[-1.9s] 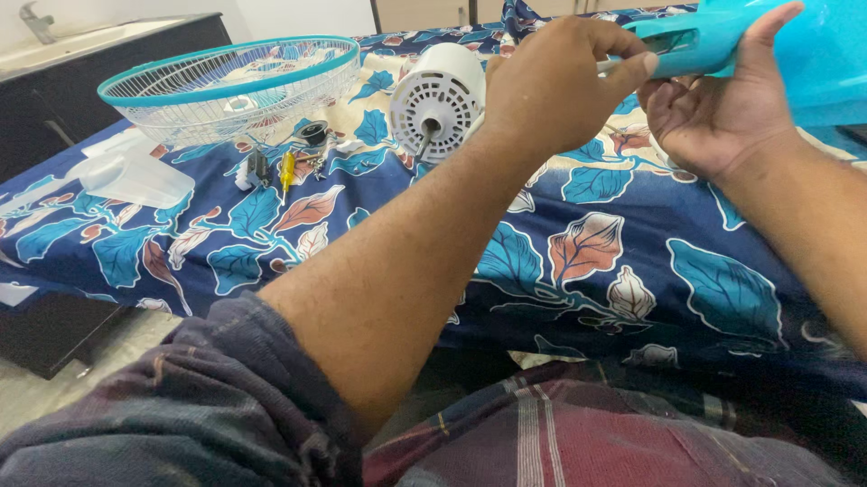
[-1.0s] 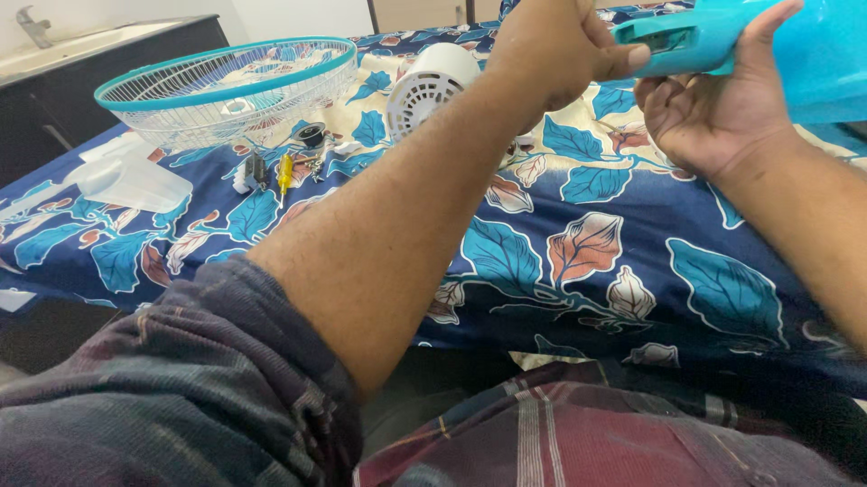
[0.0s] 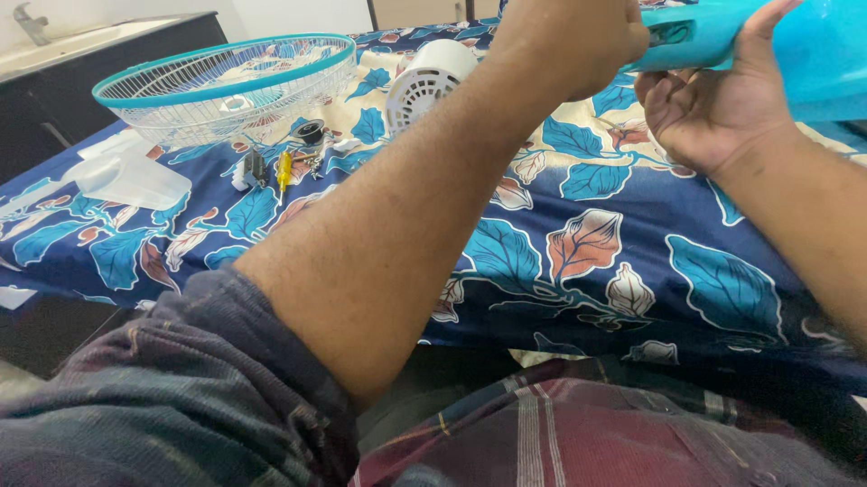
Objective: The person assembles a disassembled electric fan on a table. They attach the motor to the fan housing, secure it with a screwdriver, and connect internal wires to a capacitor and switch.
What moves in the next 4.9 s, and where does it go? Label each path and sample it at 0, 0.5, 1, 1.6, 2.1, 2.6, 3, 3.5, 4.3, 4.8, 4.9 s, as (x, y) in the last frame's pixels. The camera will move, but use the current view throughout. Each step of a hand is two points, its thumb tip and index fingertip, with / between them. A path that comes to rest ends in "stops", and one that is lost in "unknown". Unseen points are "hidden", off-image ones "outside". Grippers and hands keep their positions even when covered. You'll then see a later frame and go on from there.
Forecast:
teal plastic fan base with neck: (793, 49) (803, 51) (800, 49) (795, 50) (793, 53) (792, 56) (761, 34) (766, 56) stops
white motor cable with wire ends: hidden (687, 49) hidden hidden hidden (583, 114) (572, 143) (564, 143) (560, 146) stops
left hand: (634, 37)/(621, 31) (679, 48)/(675, 39) (624, 58)/(603, 52) (593, 45)/(584, 36) (615, 50)/(595, 33) (608, 115)/(596, 100) (592, 142)/(584, 139) (574, 146)/(570, 145) (563, 144)/(560, 150) (577, 147)/(574, 145) (572, 143)/(571, 147)
right hand: (800, 14)/(669, 38) (798, 16)/(673, 45) (807, 15)/(677, 37) (794, 17)/(671, 32) (789, 16)/(661, 35) (678, 47)/(659, 56) (671, 61)/(622, 93) (594, 159)/(585, 113) (588, 161)/(582, 148) (590, 146)/(586, 132) (590, 145)/(593, 138)

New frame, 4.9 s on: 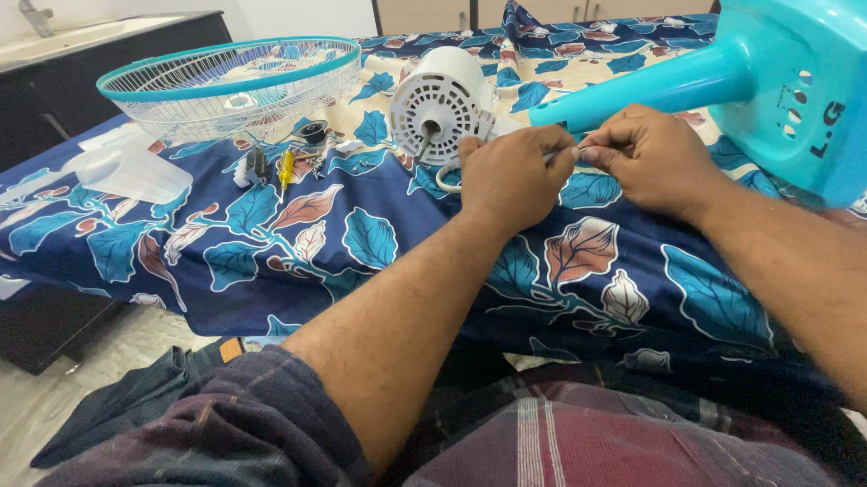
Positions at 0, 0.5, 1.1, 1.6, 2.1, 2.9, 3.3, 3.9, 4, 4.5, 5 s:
teal plastic fan base with neck: (752, 78) (752, 78) (752, 78) (752, 78) (752, 78) (764, 64) (769, 62) (775, 75) (773, 76) (771, 73) (761, 80)
white motor cable with wire ends: (555, 157) (555, 154) (558, 156) (558, 152) (445, 173) (438, 181) (428, 173) (433, 152) (435, 152) (436, 155) (441, 157)
left hand: (571, 152)/(569, 156) (562, 154)/(559, 155) (569, 154)/(569, 157) (572, 151)/(566, 153) (579, 148)/(572, 158) (567, 142)/(561, 148) (555, 114)/(545, 123) (564, 98)/(560, 95) (566, 107)/(560, 110) (569, 121)/(549, 112) (579, 130)/(527, 55)
right hand: (587, 156)/(589, 149) (586, 151)/(571, 147) (596, 140)/(592, 134) (595, 139)/(601, 144) (590, 144)/(592, 168) (664, 61)/(652, 89) (712, 26)/(682, 53) (704, 43)/(676, 71) (705, 41)/(675, 69) (691, 46)/(665, 72) (677, 56)/(658, 76)

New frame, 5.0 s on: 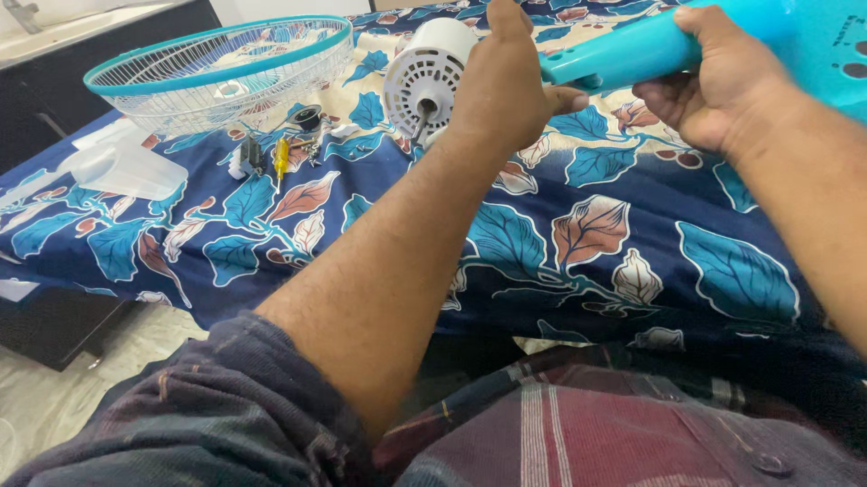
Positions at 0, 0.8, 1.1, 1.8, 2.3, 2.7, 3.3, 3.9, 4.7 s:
teal plastic fan base with neck: (779, 34) (770, 33) (768, 28) (740, 29) (738, 28) (734, 26) (739, 31) (732, 32) (730, 29)
white motor cable with wire ends: (433, 138) (538, 107) (583, 93) (544, 109) (544, 105) (538, 128) (539, 121) (535, 121) (508, 121)
left hand: (579, 100)/(520, 21) (568, 109)/(516, 35) (584, 106)/outside (522, 113)/(509, 114) (520, 114)/(516, 119) (522, 134)/(517, 136) (522, 124)/(512, 126) (512, 123)/(506, 128) (514, 125)/(505, 120)
right hand: (686, 12)/(664, 36) (679, 20)/(659, 44) (673, 19)/(654, 43) (664, 30)/(644, 52) (666, 26)/(646, 50) (648, 47)/(633, 61) (658, 41)/(638, 64) (662, 38)/(643, 60) (651, 35)/(633, 52)

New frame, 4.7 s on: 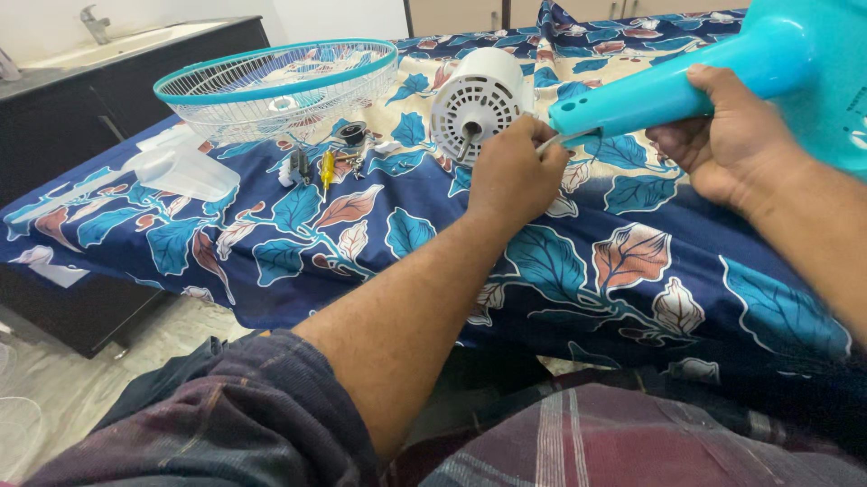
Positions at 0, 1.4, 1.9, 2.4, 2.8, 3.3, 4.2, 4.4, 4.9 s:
teal plastic fan base with neck: (779, 65) (749, 65) (653, 49) (686, 47) (537, 103) stops
yellow-handled screwdriver: (327, 170) (327, 170) (327, 170) (327, 170) (322, 171) (316, 172) (336, 146) (359, 170) (440, 163)
white motor cable with wire ends: (553, 142) (605, 128) hidden hidden hidden hidden hidden hidden (520, 197)
left hand: (559, 146)/(550, 141) (604, 126)/(594, 136) (596, 170)/(529, 136) (591, 183)/(536, 129) (345, 167)/(317, 165) (300, 195)/(278, 190) (340, 169)/(315, 138) (368, 182)/(355, 145) (438, 184)/(419, 173)
right hand: (698, 67)/(678, 83) (645, 78)/(604, 91) (608, 109)/(590, 131) (565, 52)/outside (342, 145)/(343, 129) (323, 176)/(302, 159) (331, 136)/(340, 151) (363, 135)/(364, 142) (489, 48)/(502, 85)

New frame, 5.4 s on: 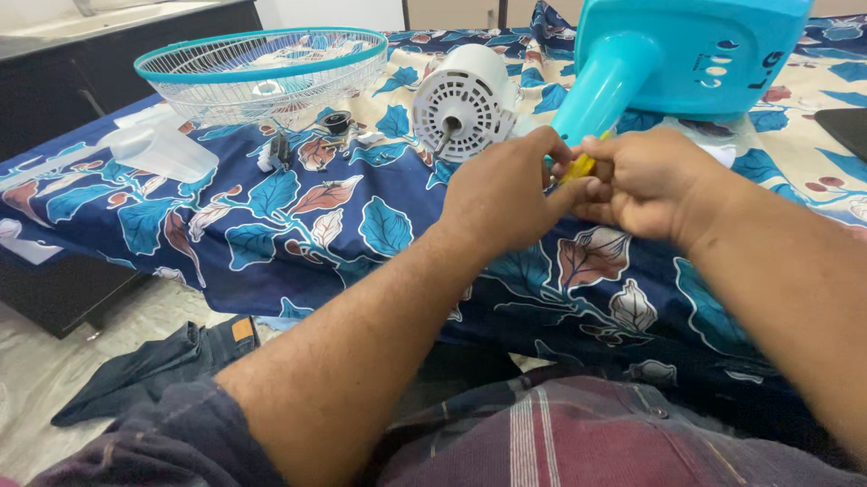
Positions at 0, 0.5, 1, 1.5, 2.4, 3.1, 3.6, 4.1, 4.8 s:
teal plastic fan base with neck: (657, 57) (658, 53) (649, 43) (567, 43) (581, 45) stops
yellow-handled screwdriver: (581, 166) (617, 191) (632, 172) (632, 163) hidden (634, 133) (628, 135) (625, 139) (642, 97)
white motor cable with wire ends: (504, 187) (519, 191) (531, 194) (574, 123) (609, 127) (602, 138) (592, 169) (606, 163) (615, 157)
left hand: (586, 191)/(556, 163) (578, 167)/(560, 110) (605, 158)/(564, 132) (568, 143)/(564, 138) (615, 139)/(571, 152) (602, 162)/(573, 97) (612, 127)/(556, 99) (609, 121)/(553, 110) (617, 118)/(555, 113)
right hand: (586, 136)/(565, 153) (597, 169)/(599, 182) (616, 146)/(615, 163) (615, 148)/(612, 165) (611, 138)/(619, 121) (630, 157)/(638, 144) (627, 159)/(630, 143) (624, 151)/(625, 133) (633, 116)/(631, 133)

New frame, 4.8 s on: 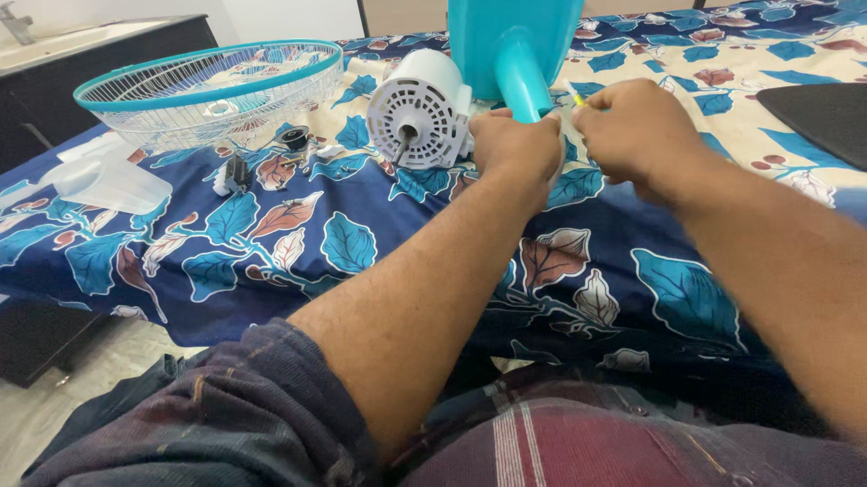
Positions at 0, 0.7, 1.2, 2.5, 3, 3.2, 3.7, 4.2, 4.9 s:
teal plastic fan base with neck: (515, 47) (517, 38) (518, 36) (516, 41) (511, 21) (512, 28) (533, 40) (523, 33) (535, 35)
yellow-handled screwdriver: (578, 100) (637, 103) (656, 98) (646, 75) (653, 80) (650, 78) (636, 80) (655, 86) (634, 96)
white motor cable with wire ends: (559, 160) (565, 182) (566, 201) (588, 108) (574, 194) (588, 105) (568, 193) (582, 171) (590, 132)
left hand: (558, 121)/(501, 119) (547, 117)/(556, 123) (571, 96)/(553, 110) (560, 96)/(575, 114) (568, 97)/(573, 96) (560, 95)/(574, 103) (563, 99)/(579, 119) (567, 96)/(582, 116) (564, 78)/(528, 74)
right hand: (571, 119)/(572, 135) (570, 130)/(603, 118) (589, 125)/(630, 112) (606, 109)/(637, 98) (612, 104)/(642, 100) (623, 98)/(642, 98) (599, 98)/(629, 96) (588, 117)/(631, 105) (569, 131)/(609, 110)

